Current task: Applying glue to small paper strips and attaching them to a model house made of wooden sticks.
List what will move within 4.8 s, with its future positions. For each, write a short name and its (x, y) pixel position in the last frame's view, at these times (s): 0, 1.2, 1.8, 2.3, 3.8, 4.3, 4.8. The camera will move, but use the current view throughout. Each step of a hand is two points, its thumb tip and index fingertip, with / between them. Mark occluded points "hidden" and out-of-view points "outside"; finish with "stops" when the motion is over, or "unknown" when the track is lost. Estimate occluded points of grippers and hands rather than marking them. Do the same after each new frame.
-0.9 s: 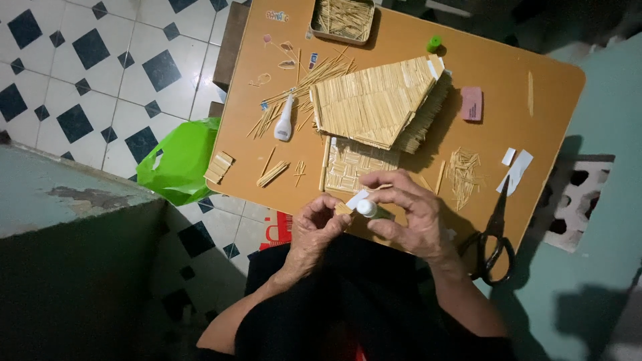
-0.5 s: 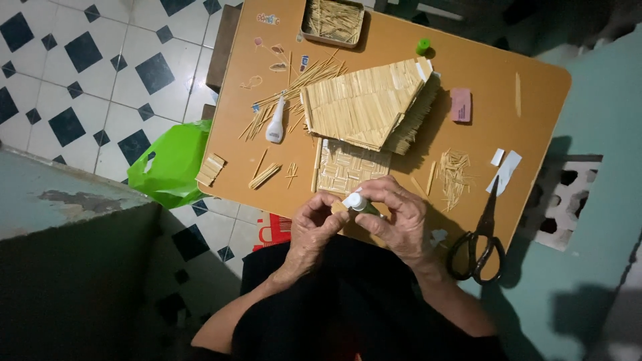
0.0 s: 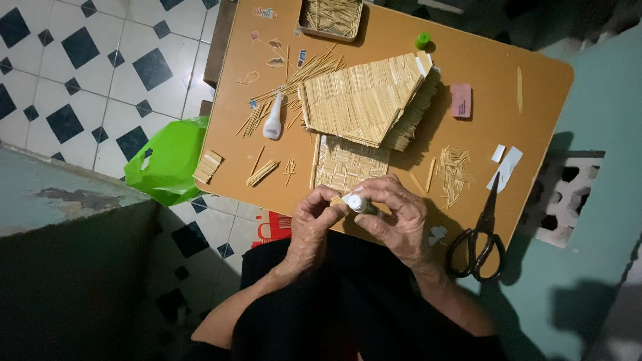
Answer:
green and white glue stick: (362, 206) (387, 204) (377, 213) (368, 216) (399, 191) (401, 188) (395, 187)
small stick panel with white paper strip: (343, 201) (350, 194) (352, 194) (349, 193) (288, 165) (294, 151) (290, 150)
left hand: (348, 207)/(342, 203) (349, 197)/(347, 199) (352, 200)/(351, 198) (347, 200)/(346, 198) (289, 175)/(281, 155) (289, 156)/(281, 141) (266, 153)/(260, 135)
right hand: (352, 216)/(358, 198) (384, 213)/(384, 194) (366, 218)/(375, 204) (361, 217)/(362, 209) (415, 206)/(411, 181) (415, 203)/(412, 181) (410, 200)/(405, 179)

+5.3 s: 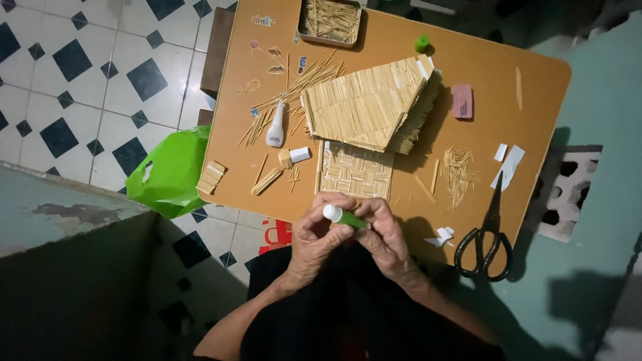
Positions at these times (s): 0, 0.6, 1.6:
green and white glue stick: (346, 218) (343, 210) (368, 220)
left hand: (354, 229)/(350, 201) (350, 215)/(346, 198) (366, 233)/(368, 205)
right hand: (359, 230)/(360, 214) (353, 225)/(364, 213) (367, 237)/(373, 214)

